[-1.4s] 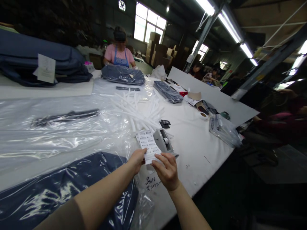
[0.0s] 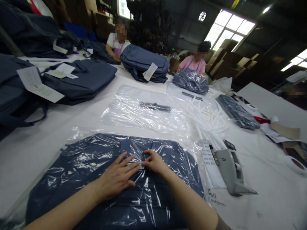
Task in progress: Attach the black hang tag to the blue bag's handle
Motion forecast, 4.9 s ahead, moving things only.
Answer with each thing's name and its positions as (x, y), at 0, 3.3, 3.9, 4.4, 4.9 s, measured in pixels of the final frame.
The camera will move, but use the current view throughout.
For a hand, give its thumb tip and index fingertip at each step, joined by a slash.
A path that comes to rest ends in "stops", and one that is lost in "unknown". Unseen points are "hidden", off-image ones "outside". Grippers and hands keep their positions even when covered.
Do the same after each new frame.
black and white hang tags on a string: (230, 145) (227, 144) (269, 128) (195, 148) (146, 173)
right hand: (142, 165)/(143, 154) (230, 144)/(229, 143) (287, 128)/(281, 127) (210, 135)/(202, 138) (158, 162)/(158, 162)

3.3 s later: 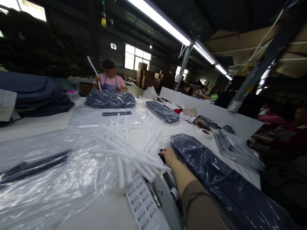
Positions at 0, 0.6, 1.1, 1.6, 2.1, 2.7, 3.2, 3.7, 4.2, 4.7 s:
black and white hang tags on a string: (163, 156) (174, 128) hidden hidden hidden hidden hidden hidden hidden hidden
right hand: (164, 155)/(163, 155) (182, 123)/(180, 123) unknown

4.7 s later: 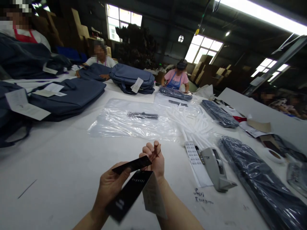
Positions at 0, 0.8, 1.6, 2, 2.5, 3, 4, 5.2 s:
black and white hang tags on a string: (135, 185) (126, 176) (141, 171) (134, 171) (129, 159) (135, 157) (129, 186) (142, 168)
left hand: (131, 169)/(131, 166) (123, 166)/(120, 161) (127, 160)/(127, 156) (127, 151)/(126, 147) (125, 146)/(124, 144) (126, 146)/(127, 144) (119, 152)/(121, 148) (140, 172)/(137, 149)
right hand: (159, 143)/(154, 146) (148, 136)/(144, 144) (161, 138)/(156, 142) (156, 140)/(153, 145) (154, 147)/(148, 149) (158, 158)/(151, 161) (151, 157)/(145, 156) (169, 144)/(160, 152)

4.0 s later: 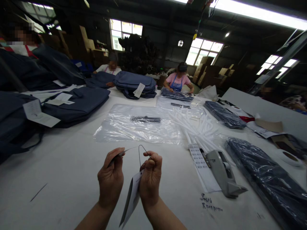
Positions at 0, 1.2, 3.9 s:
black and white hang tags on a string: (131, 188) (143, 171) hidden
blue fabric bag with handles: (17, 115) (17, 115) outside
left hand: (121, 155)/(123, 151) (143, 175)/(139, 152) unknown
right hand: (152, 160)/(147, 159) (169, 146)/(161, 155) unknown

